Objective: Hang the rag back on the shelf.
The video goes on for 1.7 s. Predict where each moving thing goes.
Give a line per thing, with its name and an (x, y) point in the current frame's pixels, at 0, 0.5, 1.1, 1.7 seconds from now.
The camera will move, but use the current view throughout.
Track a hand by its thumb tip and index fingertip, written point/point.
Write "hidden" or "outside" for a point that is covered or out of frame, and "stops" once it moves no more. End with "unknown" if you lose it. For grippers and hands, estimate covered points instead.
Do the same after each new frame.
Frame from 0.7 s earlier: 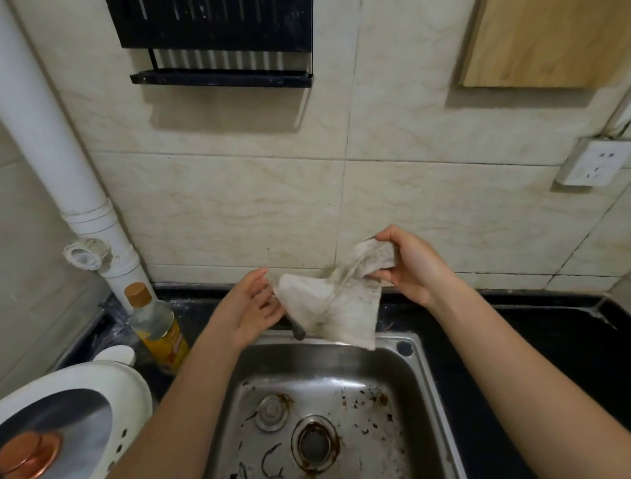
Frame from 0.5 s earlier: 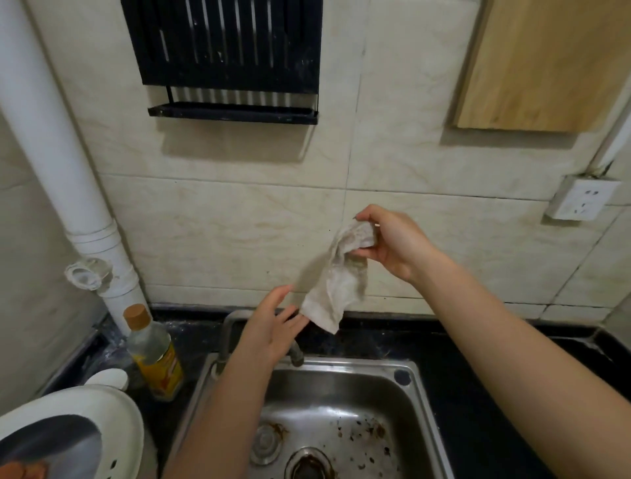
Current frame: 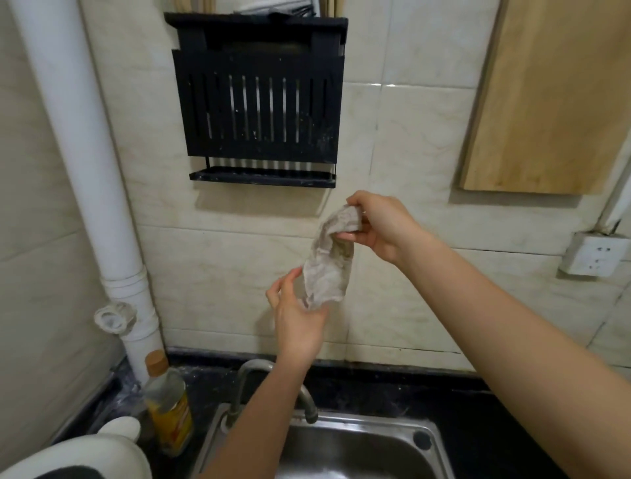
stained white rag: (329, 260) (303, 239) (268, 177) (278, 181)
left hand: (327, 298)/(304, 267) (258, 205)/(255, 202) (216, 150)/(211, 151) (246, 173)/(243, 170)
right hand: (346, 203)/(344, 209) (371, 210)/(375, 213) (319, 158)/(329, 156) (315, 202)/(310, 167)

